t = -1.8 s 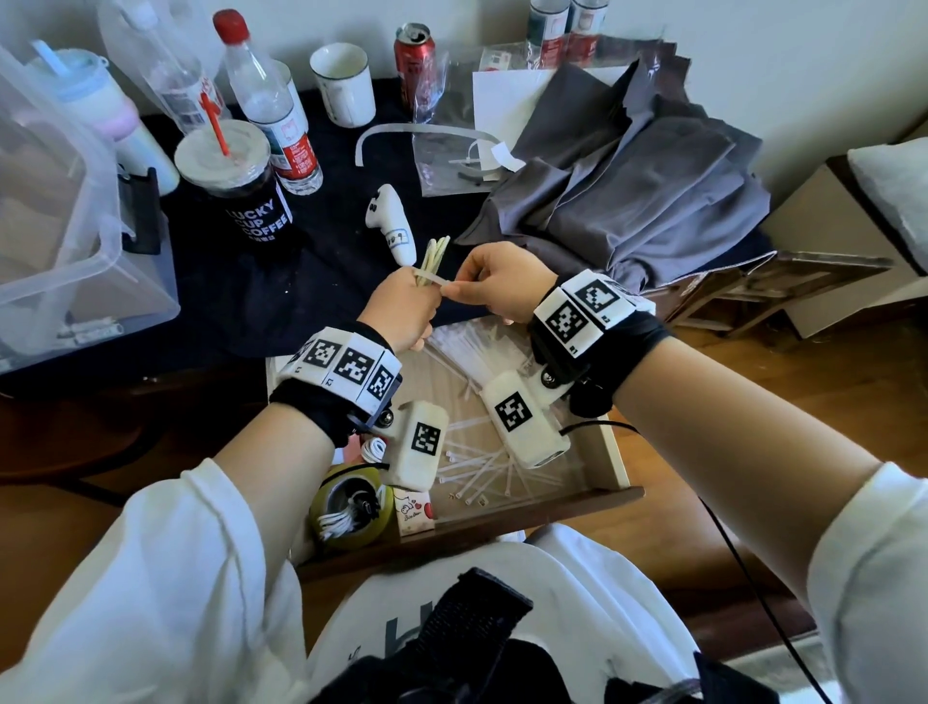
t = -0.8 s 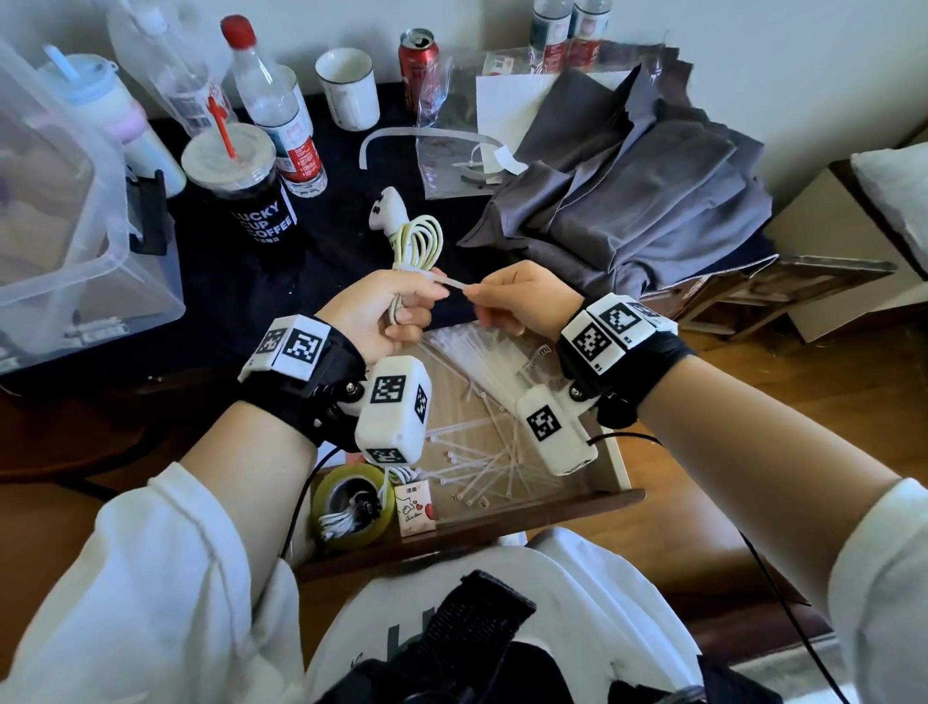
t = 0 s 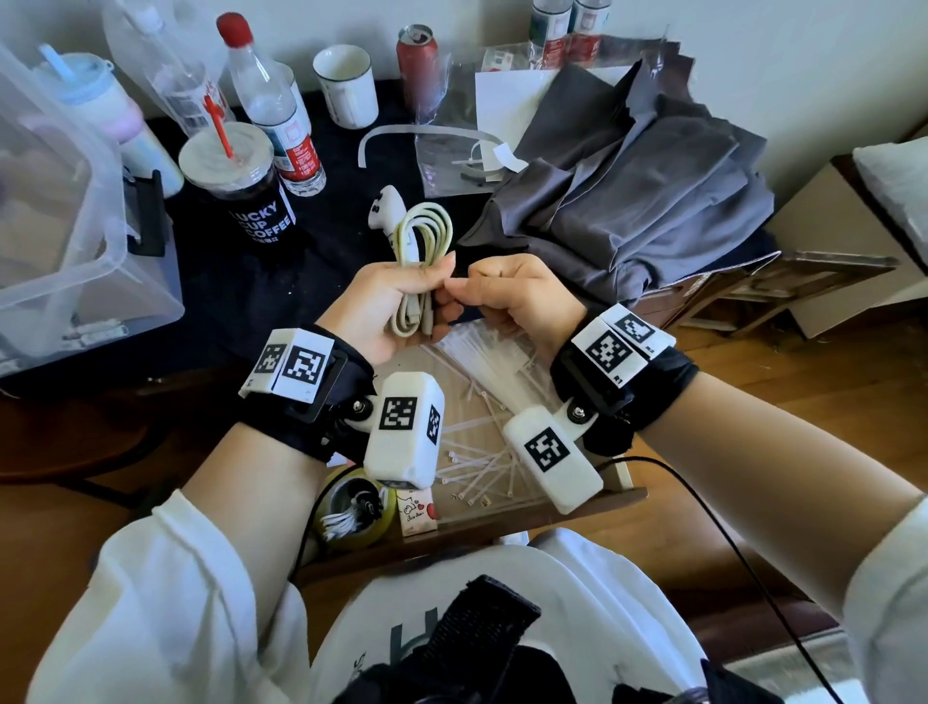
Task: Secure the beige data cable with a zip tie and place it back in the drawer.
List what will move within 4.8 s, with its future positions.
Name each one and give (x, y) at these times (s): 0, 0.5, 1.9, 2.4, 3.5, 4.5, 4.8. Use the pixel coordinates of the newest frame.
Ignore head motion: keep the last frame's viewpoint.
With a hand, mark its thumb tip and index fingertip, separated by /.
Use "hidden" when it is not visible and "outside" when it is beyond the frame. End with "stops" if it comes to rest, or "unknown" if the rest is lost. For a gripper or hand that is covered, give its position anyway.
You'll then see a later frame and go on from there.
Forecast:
coiled beige data cable: (419, 270) (421, 281) (446, 285) (453, 292) (470, 290) stops
single white zip tie: (447, 283) (447, 292) (454, 291) (458, 300) (468, 294) (477, 302) (470, 298)
left hand: (454, 259)/(456, 286) (447, 261)/(451, 294) (445, 300)/(450, 273) (456, 319)/(464, 286) (457, 300)/(478, 273) (470, 320)/(493, 277) (466, 315)/(478, 274)
right hand: (448, 286)/(504, 302) (448, 300)/(504, 305) (468, 281)/(503, 311) (469, 298)/(510, 313) (488, 288)/(517, 302) (486, 298)/(508, 323) (470, 299)/(481, 321)

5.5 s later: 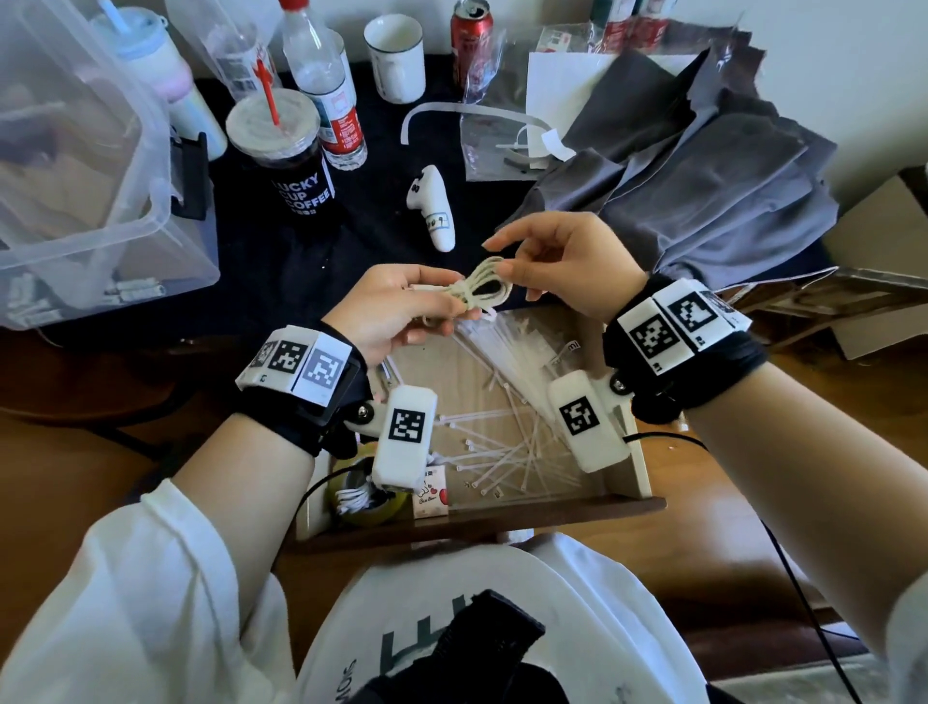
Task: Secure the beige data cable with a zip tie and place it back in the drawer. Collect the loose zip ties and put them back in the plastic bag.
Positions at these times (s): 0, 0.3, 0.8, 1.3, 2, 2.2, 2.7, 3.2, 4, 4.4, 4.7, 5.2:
coiled beige data cable: (470, 293) (452, 330) (434, 382) (431, 427) (391, 397) (396, 390) (395, 392) (395, 392) hidden hidden hidden hidden
single white zip tie: (467, 293) (452, 332) (430, 382) (427, 426) (390, 398) (387, 396) (392, 396) (392, 396) hidden hidden hidden hidden
clear plastic zip tie bag with label: (519, 356) (519, 356) (519, 356) (519, 356) (519, 356) (519, 356) (531, 297) (494, 324) (396, 345) (378, 342) (376, 340) (410, 339)
left hand: (458, 307)/(464, 287) (447, 340)/(454, 325) (412, 391)/(423, 376) (408, 424)/(417, 419) (380, 413)/(386, 413) (413, 406)/(413, 394) (493, 398)/(497, 393) (463, 384)/(466, 377) (456, 389)/(457, 360) (397, 374)/(389, 367) (388, 374)/(378, 376) (419, 385)/(410, 384)
right hand: (486, 267)/(483, 253) (441, 322)/(442, 315) (429, 318)/(430, 322) (431, 344)/(431, 349) (532, 415)/(537, 402) (541, 393)/(563, 369) (528, 398)/(541, 372) (534, 377)/(535, 361) (490, 340)/(482, 345) (515, 377)/(510, 364) (545, 413)/(567, 399) (521, 394)/(538, 386)

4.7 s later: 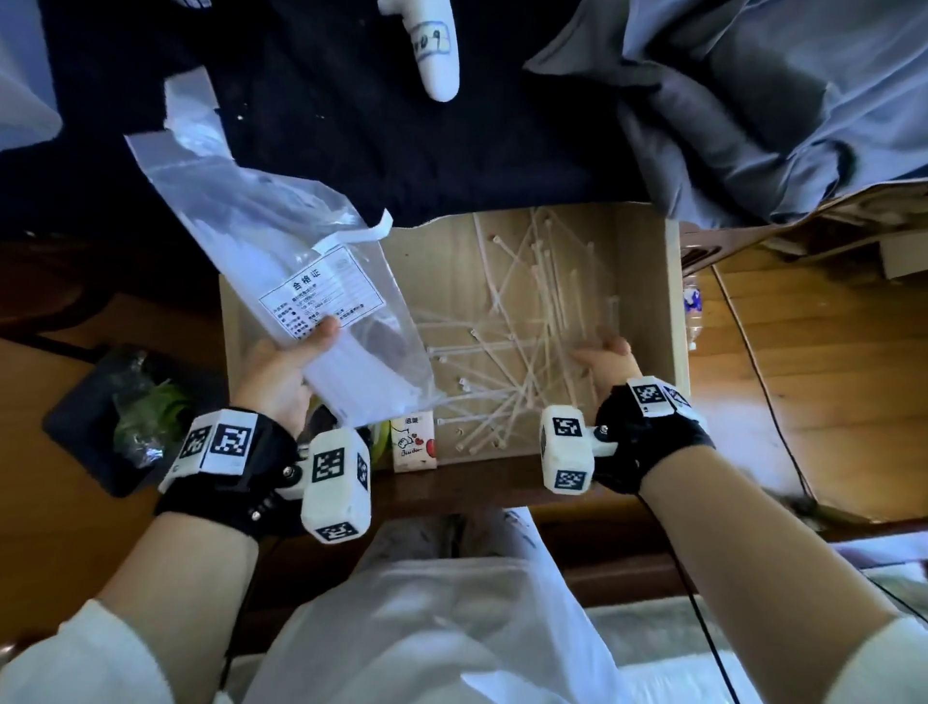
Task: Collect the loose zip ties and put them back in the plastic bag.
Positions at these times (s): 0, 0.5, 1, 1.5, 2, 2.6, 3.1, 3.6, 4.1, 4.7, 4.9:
clear plastic zip tie bag with label: (307, 276) (373, 274) (369, 270) (235, 256) (203, 283) (270, 141) (183, 184) (193, 186) (207, 260) (75, 187) hidden
bunch of white zip ties: (555, 312) (539, 276) (553, 293) (602, 322) (641, 289) (474, 286) (520, 300) (496, 357) (428, 337) (341, 311) (365, 289)
left hand: (350, 312)/(339, 303) (400, 320)/(388, 312) (405, 320)/(395, 303) (335, 308)/(346, 270) (316, 349)/(340, 299) (375, 238)/(385, 233) (291, 238)/(326, 214) (311, 260)/(343, 203) (392, 317)/(422, 267) (330, 252)/(397, 222) (384, 294)/(413, 256)
right hand: (564, 350)/(592, 330) (533, 320)/(555, 310) (547, 325)/(539, 322) (583, 288)/(576, 295) (609, 268)/(609, 274) (491, 311)/(495, 328) (529, 302)/(521, 319) (514, 316)/(504, 332) (454, 315)/(451, 329) (456, 288)/(463, 313) (454, 294)/(452, 298)

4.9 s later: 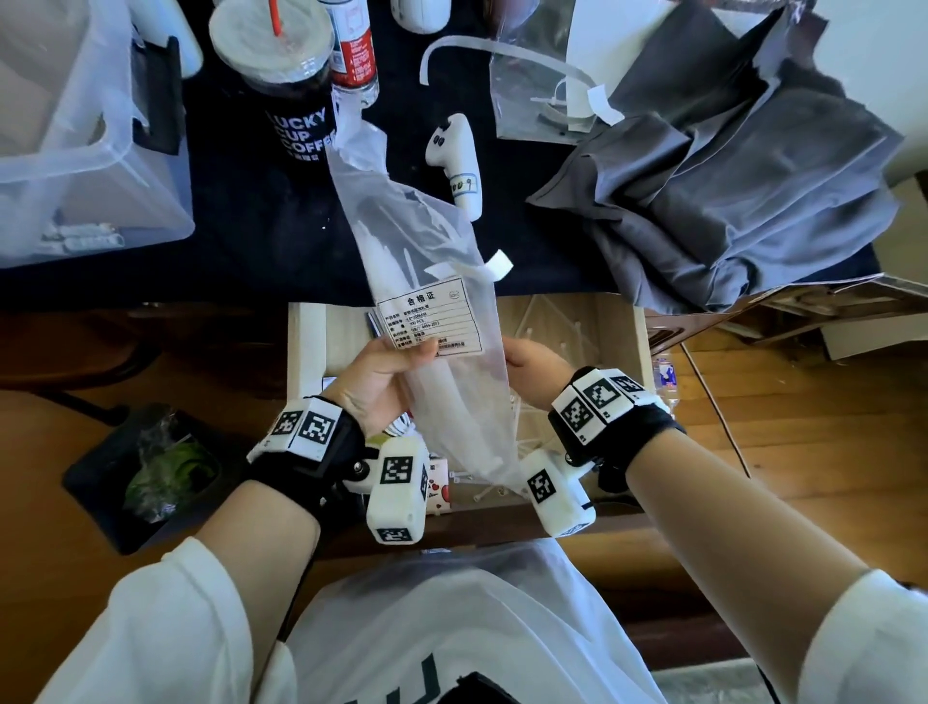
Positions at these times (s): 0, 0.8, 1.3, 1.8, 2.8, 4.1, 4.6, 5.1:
clear plastic zip tie bag with label: (423, 305) (447, 342) (451, 371) (458, 387) (462, 417) (462, 382) (458, 379) (464, 390)
bunch of white zip ties: (503, 332) (577, 278) (596, 295) (641, 296) (597, 294) (529, 245) (511, 244) (538, 263)
left hand: (449, 349)/(457, 327) (427, 365)/(442, 351) (448, 313)/(465, 330) (481, 324)/(477, 353) (497, 363)/(503, 375) (480, 349)/(479, 329) (469, 344)/(473, 330) (483, 358)/(486, 342)
right hand: (478, 356)/(474, 360) (526, 268)/(525, 261) (500, 304)/(510, 304) (504, 315)/(527, 327) (496, 368)/(495, 370) (478, 316)/(545, 187) (575, 253)/(562, 274) (530, 251)/(514, 279)

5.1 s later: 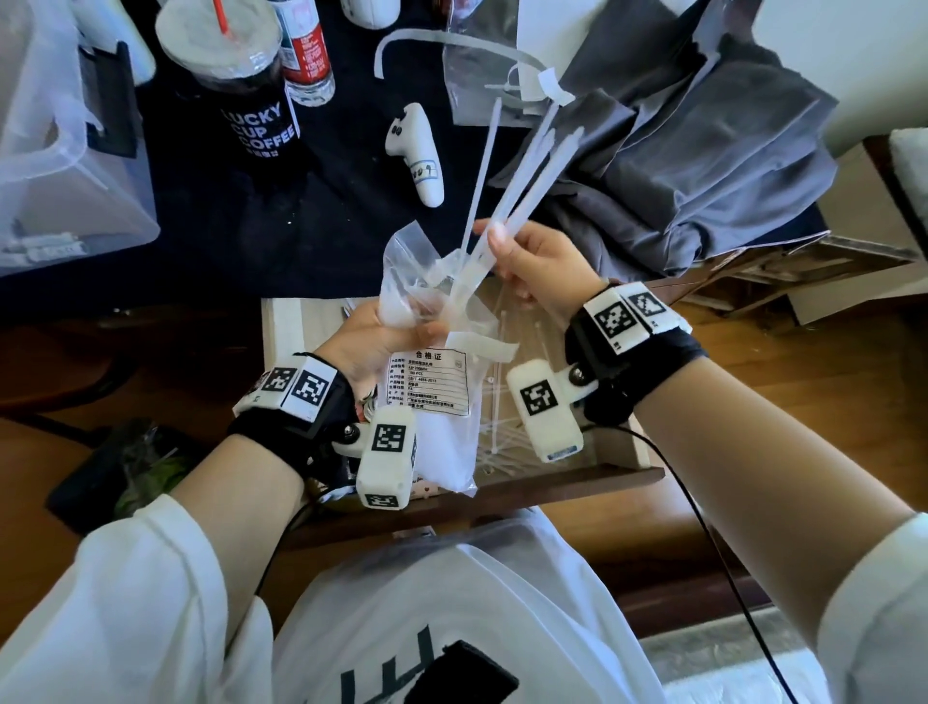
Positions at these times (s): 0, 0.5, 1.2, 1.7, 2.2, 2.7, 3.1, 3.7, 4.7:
clear plastic zip tie bag with label: (434, 363) (442, 359) (413, 348) (387, 363) (403, 362) (387, 367) (422, 353) (433, 357) (436, 362)
bunch of white zip ties: (494, 235) (500, 253) (434, 311) hidden hidden hidden hidden hidden hidden
small bunch of white zip ties: hidden hidden hidden hidden hidden (505, 350) (520, 364) (550, 357) (551, 336)
left hand: (449, 330)/(451, 315) (441, 300)/(453, 315) (397, 284)/(421, 318) (372, 311)/(394, 338) (366, 328)/(395, 343) (351, 327)/(382, 345) (410, 301)/(426, 328) (419, 311)/(426, 341) (417, 313)/(434, 338)
right hand: (485, 224)/(473, 253) (449, 257)/(463, 274) (454, 303)/(450, 293) (523, 405)/(520, 397) (501, 362)/(505, 368) (506, 365)/(509, 366) (521, 374)/(518, 366) (550, 377)/(551, 380) (562, 361)/(567, 345)

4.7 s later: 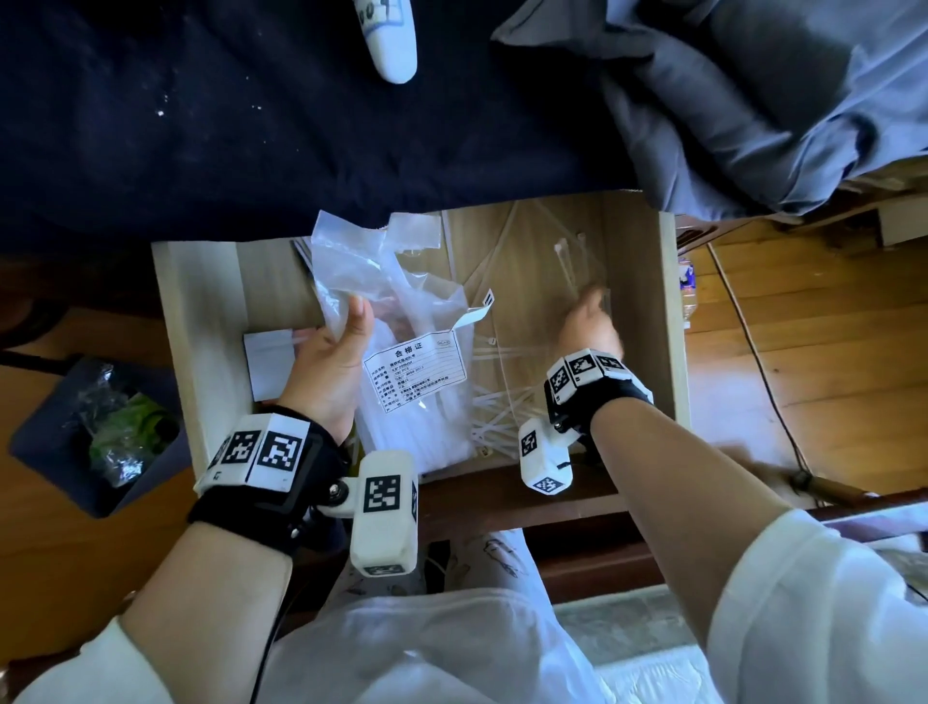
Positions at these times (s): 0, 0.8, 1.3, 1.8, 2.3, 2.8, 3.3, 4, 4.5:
clear plastic zip tie bag with label: (406, 345) (404, 349) (387, 353) (376, 365) (348, 353) (289, 326) (255, 345) (301, 297) (315, 284)
small bunch of white zip ties: (577, 283) (588, 299) (591, 327) (585, 326) (559, 293) (526, 186) (500, 92) outside outside
left hand: (370, 278)/(407, 304) (367, 291)/(406, 306) (353, 293)/(396, 311) (344, 309)/(390, 325) (271, 258)/(351, 298) (158, 189)/(308, 235) (134, 174)/(294, 260) outside/(373, 178) unknown
right hand: (590, 319)/(597, 295) (589, 332)/(592, 332) (574, 369)/(589, 363) (567, 385)/(578, 370) (548, 301)/(535, 321) (522, 160)/(543, 222) (439, 88)/(476, 149) (300, 61)/(357, 98) (283, 40)/(310, 50)

